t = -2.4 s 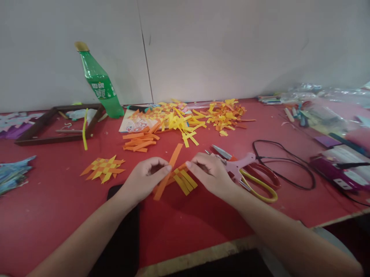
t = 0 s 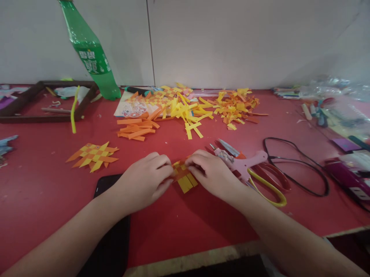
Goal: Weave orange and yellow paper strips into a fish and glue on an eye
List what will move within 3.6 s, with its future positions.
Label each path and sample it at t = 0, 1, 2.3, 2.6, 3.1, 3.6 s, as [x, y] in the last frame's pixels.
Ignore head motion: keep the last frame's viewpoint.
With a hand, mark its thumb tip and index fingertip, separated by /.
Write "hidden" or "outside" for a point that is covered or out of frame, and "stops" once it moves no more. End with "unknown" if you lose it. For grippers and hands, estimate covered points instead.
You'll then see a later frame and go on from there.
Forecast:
orange and yellow paper weave: [183, 175] [183, 178] [177, 172] [180, 169] [176, 162] [178, 165]
left hand: [172, 177]/[172, 179] [182, 197]/[177, 189] [175, 164]/[171, 154] [173, 160]/[177, 162] [173, 162]/[167, 150] [169, 165]/[172, 157]
right hand: [192, 164]/[186, 168] [190, 181]/[182, 176] [183, 169]/[179, 165] [185, 169]/[181, 166] [183, 167]/[184, 165] [188, 167]/[181, 171]

